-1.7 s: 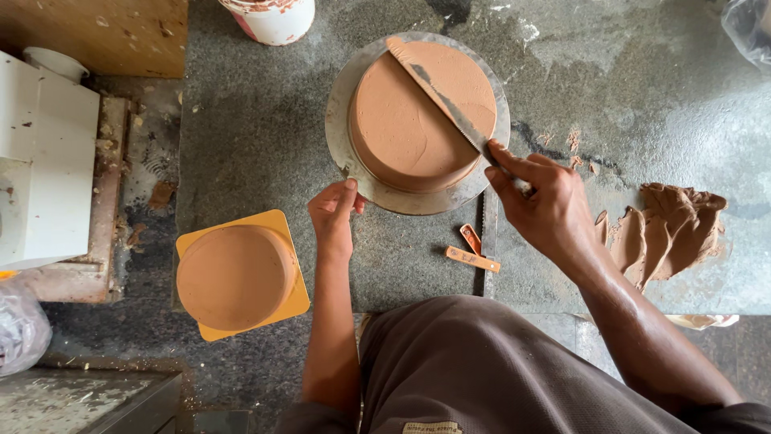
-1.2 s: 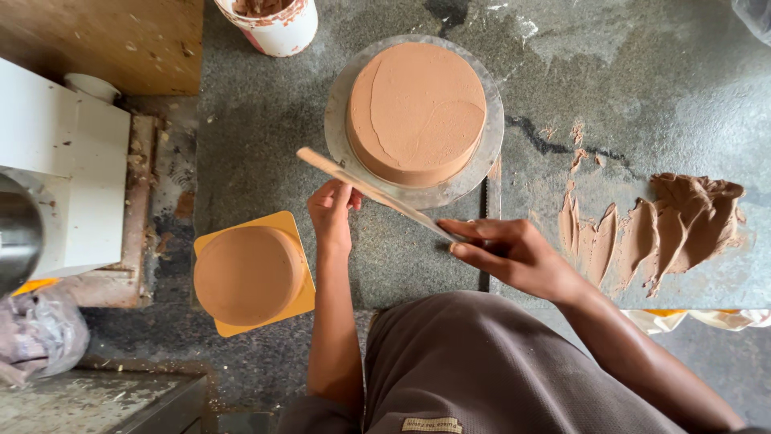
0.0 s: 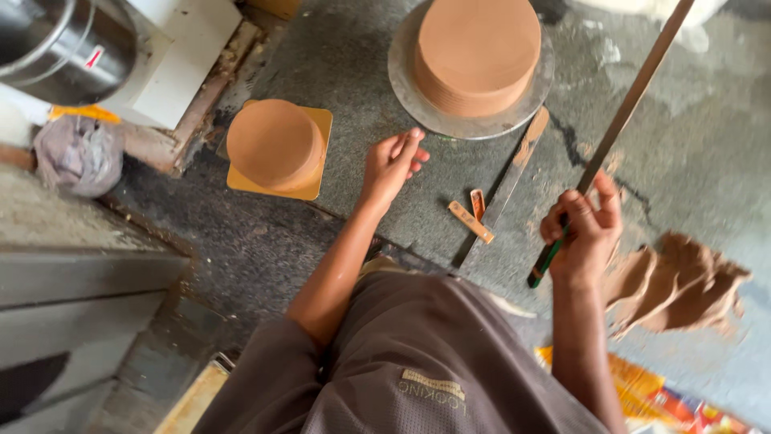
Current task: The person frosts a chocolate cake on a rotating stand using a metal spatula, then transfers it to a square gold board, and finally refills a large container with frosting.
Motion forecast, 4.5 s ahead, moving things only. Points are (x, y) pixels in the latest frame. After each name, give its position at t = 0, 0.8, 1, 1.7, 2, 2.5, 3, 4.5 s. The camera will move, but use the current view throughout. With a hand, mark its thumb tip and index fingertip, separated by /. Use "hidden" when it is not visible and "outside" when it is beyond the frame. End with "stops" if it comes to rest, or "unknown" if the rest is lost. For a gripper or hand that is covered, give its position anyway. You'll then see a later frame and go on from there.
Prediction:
long metal spatula with green handle: (612, 135) (378, 154) (298, 152) (182, 69) (187, 27) (217, 29) outside (332, 43)
left hand: (414, 132)/(423, 142) (261, 180)/(281, 177) (191, 184)/(215, 181) (85, 147)/(110, 145) (79, 102)/(101, 103) outside outside outside
right hand: (571, 195)/(591, 172) (376, 201)/(386, 169) (293, 194)/(303, 164) (188, 119)/(193, 99) (189, 68)/(197, 53) (210, 57)/(227, 41) (231, 12)/(250, 2) (312, 66)/(333, 47)

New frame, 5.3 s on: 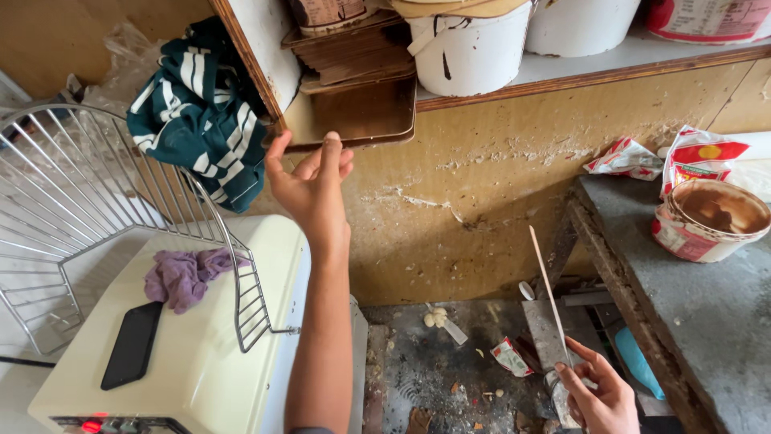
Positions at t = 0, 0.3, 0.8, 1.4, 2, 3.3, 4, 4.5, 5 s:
long metal spatula with green handle: (560, 332) (541, 338) (541, 331) (630, 340) outside outside outside outside outside
square gold cake board: (349, 115) (342, 111) (314, 111) (570, 342) outside outside outside outside outside
left hand: (333, 139)/(293, 129) (335, 114)/(275, 121) (253, 162)/(183, 159) outside outside outside (740, 433)/outside outside/(746, 431) outside
right hand: (562, 373)/(569, 345) (545, 378)/(553, 352) (547, 377)/(555, 352) (625, 364)/(629, 339) outside outside outside outside outside

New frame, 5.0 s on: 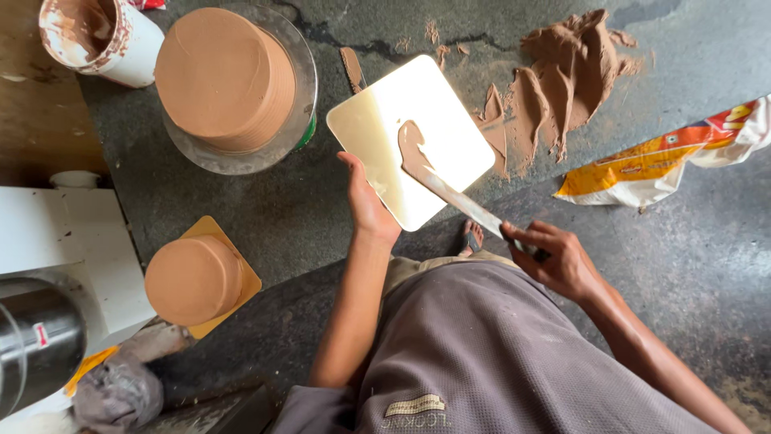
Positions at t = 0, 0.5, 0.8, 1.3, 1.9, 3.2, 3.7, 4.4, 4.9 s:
long metal spatula with green handle: (470, 207) (487, 129) (403, 161) (385, 133) (480, 199) (336, 156) (293, 172) (229, 229) (237, 209)
large round chocolate-frosted cake: (223, 80) (223, 80) (223, 80) (223, 80) (223, 80) (223, 80) (232, 129) (168, 229) (177, 193)
square gold cake board: (411, 141) (220, 115) (200, 146) (223, 152) (43, 193) (139, 222) (213, 197) (234, 277) (248, 244)
left hand: (339, 155)/(376, 131) (131, 176)/(177, 122) (106, 214)/(143, 156) (122, 229)/(159, 181) outside/(13, 249) (90, 296)/(105, 243) (149, 228)/(179, 190) (145, 305)/(149, 260) (150, 266)/(155, 225)
right hand: (516, 250)/(506, 226) (504, 214)/(514, 180) (430, 235)/(429, 208) (425, 191)/(418, 174) (494, 259)/(494, 226) (322, 162)/(321, 127) (300, 188)/(292, 154) (242, 237)/(235, 212) (246, 222)/(254, 200)

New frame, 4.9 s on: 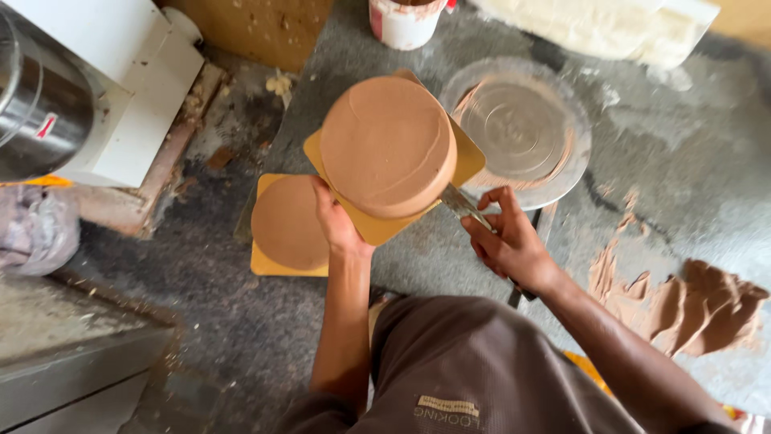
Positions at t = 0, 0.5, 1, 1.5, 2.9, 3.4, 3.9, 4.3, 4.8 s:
long metal spatula with green handle: (461, 205) (507, 208) (619, 183) (604, 166) (640, 296) (696, 394) (570, 328) (648, 346) (614, 333)
large round chocolate-frosted cake: (388, 147) (429, 142) (438, 164) (447, 185) (499, 108) (486, 130) (486, 130) (486, 130) (477, 133)
square gold cake board: (385, 224) (426, 225) (512, 206) (432, 185) (446, 175) (466, 186) (466, 186) (468, 188) (451, 180)
round metal cake turntable with green base: (514, 133) (514, 133) (514, 133) (514, 133) (514, 133) (514, 133) (514, 133) (505, 159) (482, 152)
left hand: (310, 182)/(342, 154) (358, 166)/(389, 143) (374, 189)/(390, 166) (317, 172)/(398, 164) (383, 81)/(452, 92) (360, 75)/(342, 79) (406, 174)/(387, 163) (444, 202)/(426, 172) (452, 193)/(430, 172)
right hand: (465, 221)/(479, 208) (516, 228)/(536, 219) (607, 249)/(618, 231) (617, 210)/(624, 189) (638, 347)/(652, 319) (668, 425)/(693, 417) (558, 370)/(577, 354) (643, 391)/(660, 372) (591, 366)/(612, 351)

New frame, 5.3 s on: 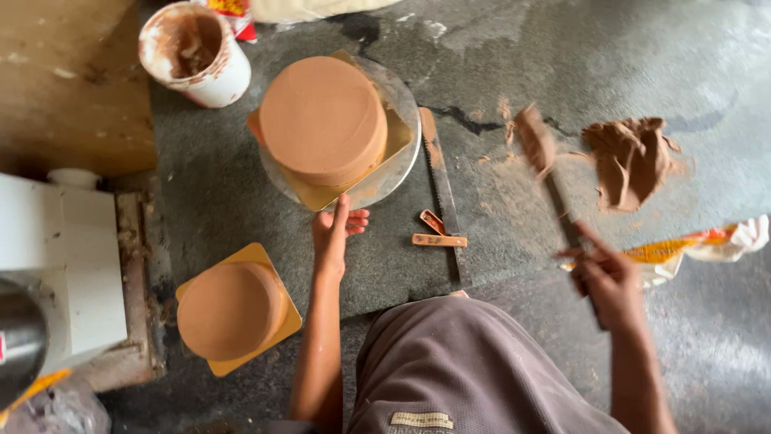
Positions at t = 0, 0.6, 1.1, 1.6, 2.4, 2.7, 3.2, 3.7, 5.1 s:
long metal spatula with green handle: (563, 215) (600, 240) (590, 249) (578, 212) (639, 189) (679, 274) (665, 170) (674, 162) (716, 119)
white frosting tub with red label: (195, 54) (195, 54) (219, 47) (150, 47) (485, 164) (608, 144) (740, 147) (703, 112) (695, 112)
round metal cake turntable with green base: (341, 135) (368, 141) stops
left hand: (344, 196)/(356, 202) (231, 142)/(227, 141) (223, 62)/(235, 78) (150, 98)/(140, 99) (475, 121)/(415, 106) (588, 100)/(500, 100) (698, 130)/(616, 130) (662, 109)/(575, 128) (691, 81)/(609, 62)
right hand: (579, 254)/(579, 227) (596, 281)/(601, 261) (575, 269)/(583, 258) (572, 248)/(569, 246) (658, 302)/(662, 268) (726, 330)/(726, 293) (722, 223)/(673, 190) (715, 189)/(671, 155) (733, 163)/(736, 117)

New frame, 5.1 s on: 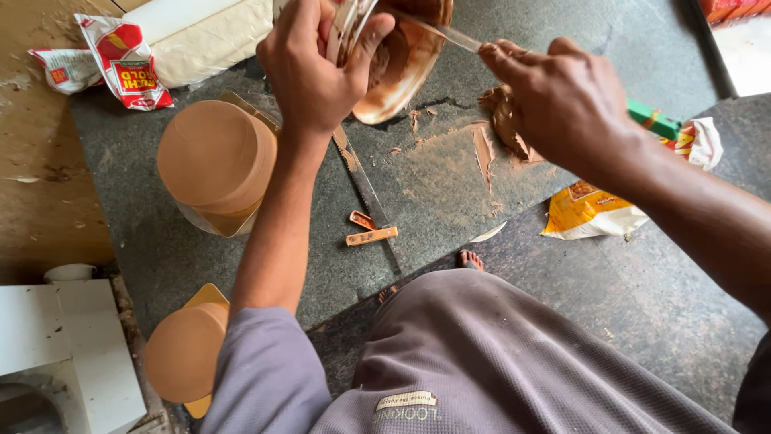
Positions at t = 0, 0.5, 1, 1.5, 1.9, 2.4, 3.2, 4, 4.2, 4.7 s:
long metal spatula with green handle: (470, 45) (460, 38) (443, 88) (519, 111) (535, 180) (464, 132) (486, 117) (512, 121) (472, 172) (497, 187)
white frosting tub with red label: (385, 48) (353, 18) outside outside (364, 56) (414, 67) (420, 62) (452, 66) (461, 80) (417, 55)
left hand: (385, 23)/(333, 30) (382, 10)/(315, 18) (364, 4)/(277, 1) outside (342, 24)/(311, 49) (414, 56)/(366, 76) (423, 68)/(378, 92) (461, 84)/(411, 102) (478, 100)/(427, 108) (377, 58)/(360, 86)
right hand: (504, 77)/(484, 36) (497, 75)/(475, 36) (484, 122)/(457, 87) (547, 180)/(543, 148) (553, 220)/(549, 193) (504, 155)/(465, 129) (514, 139)/(489, 111) (527, 152)/(508, 116) (489, 196)/(474, 167) (525, 215)/(502, 183)

